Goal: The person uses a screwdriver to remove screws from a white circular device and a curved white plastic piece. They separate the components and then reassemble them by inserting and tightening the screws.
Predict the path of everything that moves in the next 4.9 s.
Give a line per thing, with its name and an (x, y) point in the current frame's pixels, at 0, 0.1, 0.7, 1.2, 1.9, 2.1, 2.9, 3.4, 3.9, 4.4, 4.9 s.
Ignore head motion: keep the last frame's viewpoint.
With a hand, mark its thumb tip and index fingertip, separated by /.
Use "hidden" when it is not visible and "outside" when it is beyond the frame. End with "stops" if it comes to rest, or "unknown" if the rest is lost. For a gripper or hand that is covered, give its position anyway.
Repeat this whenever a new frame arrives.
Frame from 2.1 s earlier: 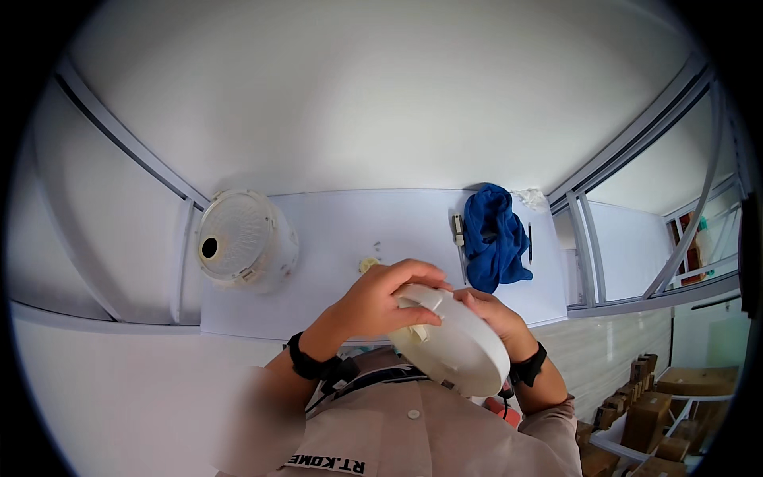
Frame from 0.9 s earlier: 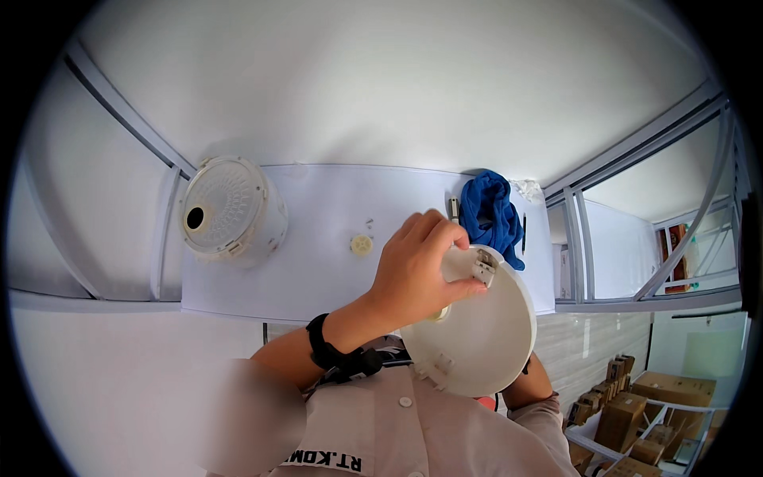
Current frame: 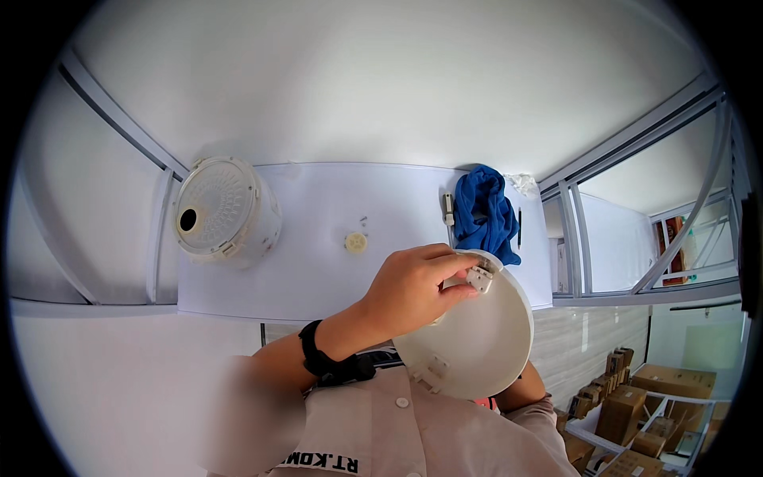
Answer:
round white plastic lid: (470, 327) (469, 327) (462, 325) (460, 322) (465, 282) (454, 283) (401, 270) (396, 280) (394, 288) (404, 276) (384, 269)
curved white plastic handle: hidden hidden hidden hidden hidden hidden (432, 259) (430, 263) (427, 259) (412, 251) (379, 262)
gray-handled screwdriver with dark shaft: hidden hidden hidden hidden hidden hidden (451, 281) (450, 279) (447, 274) (434, 272) (414, 263)
left hand: (471, 292)/(476, 265) (471, 291)/(474, 264) (470, 287)/(466, 264) (466, 287)/(461, 264) (406, 260)/(405, 225) (407, 276)/(401, 228) (383, 269)/(392, 242) (412, 293)/(412, 256) (409, 279)/(409, 245) (394, 269)/(386, 223) (373, 281)/(376, 251)
right hand: (473, 292)/(452, 270) (473, 294)/(452, 272) (470, 294)/(449, 273) (474, 276)/(444, 266) (489, 255)/(453, 245) (481, 258)/(443, 248) (426, 270)/(419, 271) (415, 276)/(417, 272) (418, 272)/(421, 252) (407, 269)/(417, 246) (377, 277)/(378, 254)

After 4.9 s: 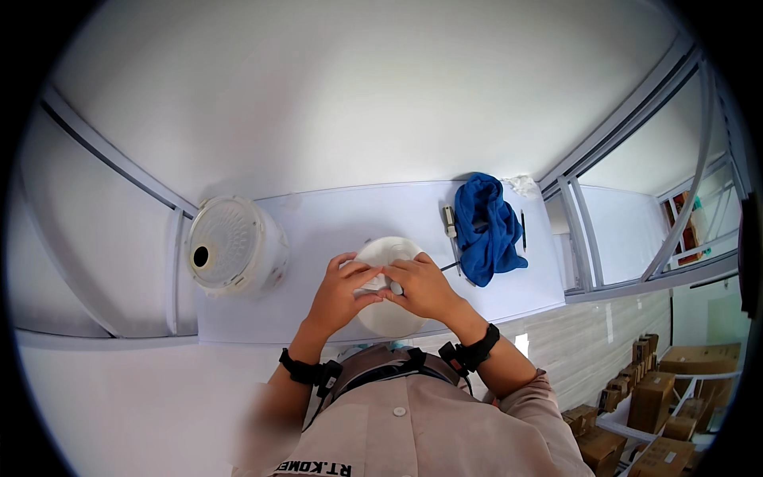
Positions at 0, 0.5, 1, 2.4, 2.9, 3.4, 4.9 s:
round white plastic lid: (389, 287) (383, 282) (387, 290) (388, 302) (387, 305) (393, 303) (409, 315)
curved white plastic handle: (384, 281) (384, 271) (378, 270) (392, 296) (390, 308) (400, 304) (411, 298)
gray-handled screwdriver with dark shaft: (417, 279) (455, 264) (450, 270) (410, 254) stops
gray-handled screwdriver with silver shaft: (451, 229) (451, 229) (451, 229) (451, 229) (451, 229) (460, 229) (543, 296)
left hand: (379, 299)/(379, 271) (354, 289)/(348, 269) (342, 295)/(344, 281) (359, 312)/(357, 294) (363, 319)/(361, 301) (396, 320)/(395, 291) (418, 311)/(416, 286)
right hand: (384, 295)/(382, 273) (442, 265)/(449, 254) (465, 256)/(455, 264) (437, 272)/(446, 259) (453, 252)/(461, 243) (454, 246)/(457, 243) (461, 313)/(483, 303)

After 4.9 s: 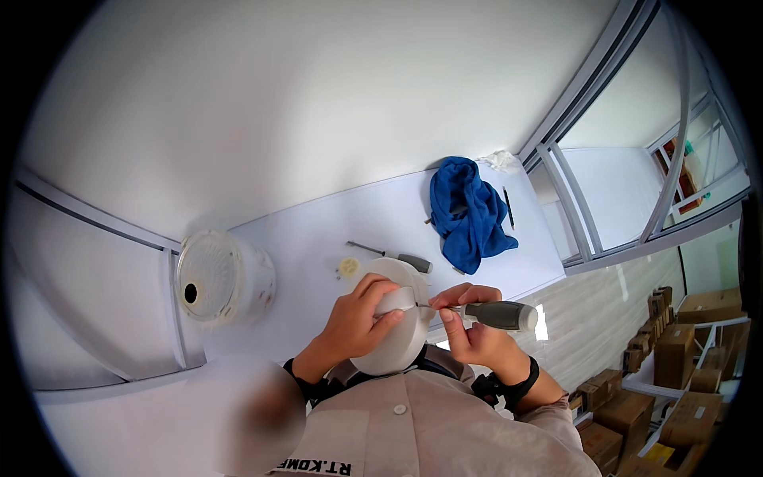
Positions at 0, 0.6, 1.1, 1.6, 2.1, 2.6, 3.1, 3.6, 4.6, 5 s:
round white plastic lid: (392, 320) (394, 338) (387, 345) (383, 344) (386, 336) (393, 319) (391, 301) (387, 289) (396, 260) (398, 251)
curved white plastic handle: (391, 302) (399, 313) (396, 318) (394, 319) (395, 314) (370, 294) (338, 281) (315, 281) (292, 285) (299, 286)
gray-handled screwdriver with silver shaft: (475, 311) (447, 347) (455, 362) (461, 365) (430, 294) (437, 280) (453, 275) (452, 276) (456, 261) (451, 261)
left hand: (400, 314)/(394, 289) (405, 326)/(401, 305) (400, 332)/(397, 309) (401, 333)/(399, 306) (400, 329)/(398, 302) (382, 306)/(373, 281) (342, 286)/(335, 261) (310, 284)/(304, 255) (235, 271)/(257, 252) (243, 270)/(266, 256)
right hand: (440, 312)/(460, 299) (426, 331)/(442, 338) (431, 340)/(451, 349) (439, 340)/(458, 346) (414, 313)/(425, 300) (415, 299)/(423, 288) (436, 283)/(437, 272) (437, 282)/(437, 269) (442, 261)/(443, 259) (434, 269)/(443, 266)

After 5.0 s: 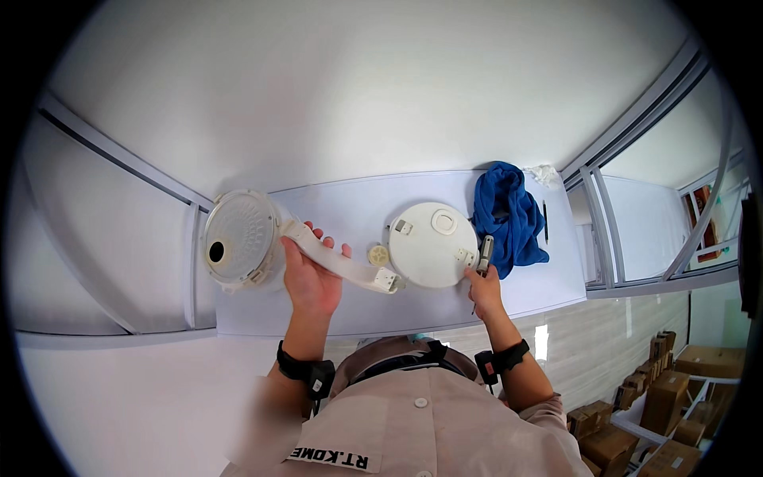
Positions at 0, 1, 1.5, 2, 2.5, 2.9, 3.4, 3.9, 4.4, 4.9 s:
curved white plastic handle: (336, 261) (412, 265) (432, 280) (431, 279) (418, 258) (418, 265) (417, 269) (424, 278) (431, 280) (437, 288)
gray-handled screwdriver with silver shaft: (484, 264) (499, 267) (473, 271) (472, 272) (499, 267) (536, 318) (519, 343) (518, 337) (515, 342) (530, 319)
left hand: (280, 236)/(307, 225) (388, 270)/(368, 229) (432, 300)/(431, 263) (431, 297)/(430, 263) (424, 273)/(417, 244) (425, 273)/(415, 247) (427, 275)/(425, 247) (433, 281)/(439, 260) (434, 285)/(447, 263) (449, 298)/(451, 276)
right hand: (465, 268)/(473, 267) (447, 286)/(483, 264) (432, 295)/(449, 265) (432, 292)/(449, 270) (473, 274)/(479, 269) (530, 328)/(530, 296) (497, 351)/(504, 328) (491, 348)/(498, 321) (485, 329)/(496, 327) (512, 308)/(513, 321)

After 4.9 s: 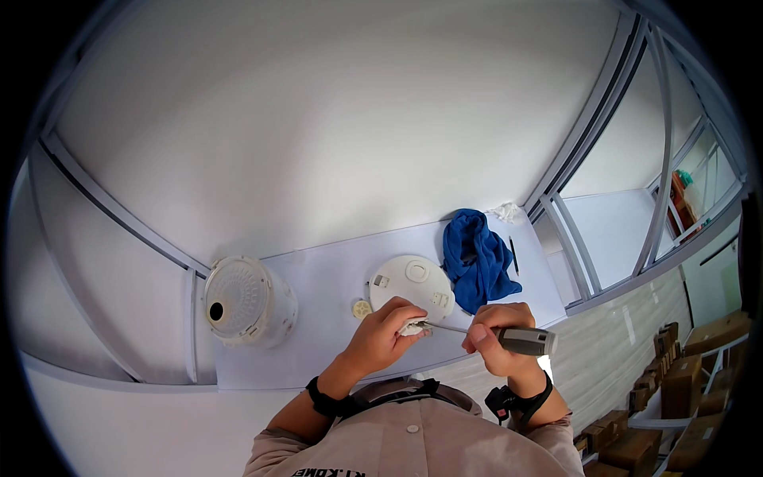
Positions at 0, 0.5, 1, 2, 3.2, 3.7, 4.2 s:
gray-handled screwdriver with silver shaft: (491, 335) (479, 360) (496, 333) (489, 351) (491, 370) (493, 374) (489, 359)
right hand: (471, 329)/(477, 341) (453, 347)/(458, 344) (476, 325)/(475, 340) (468, 344)/(470, 354) (465, 372)/(471, 367) (468, 374)/(473, 371) (464, 359)/(471, 361)

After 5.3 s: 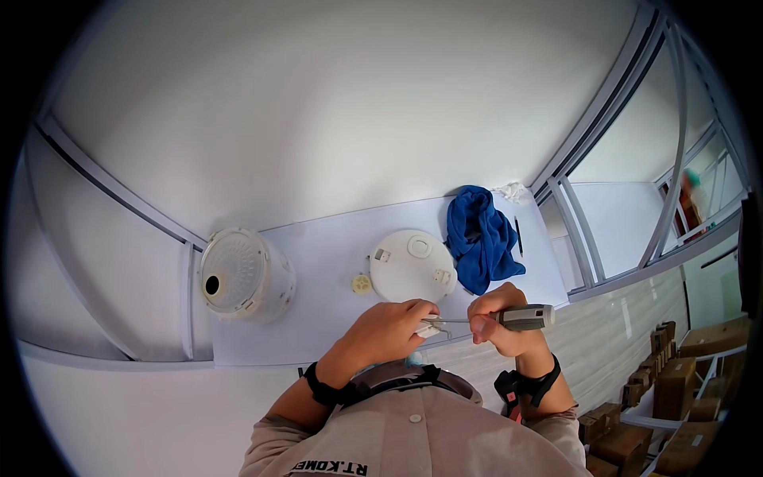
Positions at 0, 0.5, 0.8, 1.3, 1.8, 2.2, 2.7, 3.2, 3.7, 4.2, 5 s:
round white plastic lid: (411, 267) (411, 267) (411, 267) (411, 267) (411, 267) (411, 267) (411, 267) (408, 251) stops
curved white plastic handle: (426, 329) (424, 320) (425, 317) (417, 314) (421, 306) (348, 275) (370, 308) (386, 302) (399, 303) (399, 322) (387, 322)
gray-handled screwdriver with silver shaft: (491, 318) (507, 339) (507, 335) (503, 339) (516, 312) (540, 282) (438, 270) (422, 259) stops
left hand: (422, 336)/(431, 314) (434, 340)/(435, 310) (429, 327)/(430, 312) (424, 334)/(422, 303) (432, 322)/(426, 289) (354, 279)/(349, 258) (356, 279)/(358, 262) (363, 286)/(363, 268) (403, 317)/(397, 294) (402, 335)/(396, 310) (385, 318)/(381, 300)
right hand: (476, 325)/(481, 332) (483, 337)/(490, 341) (485, 336)/(491, 340) (493, 349)/(488, 336) (492, 312)/(489, 312) (519, 279)/(524, 285) (432, 279)/(445, 278) (421, 271)/(429, 253) (399, 318)/(395, 289) (398, 335)/(398, 307) (405, 311)/(406, 286)

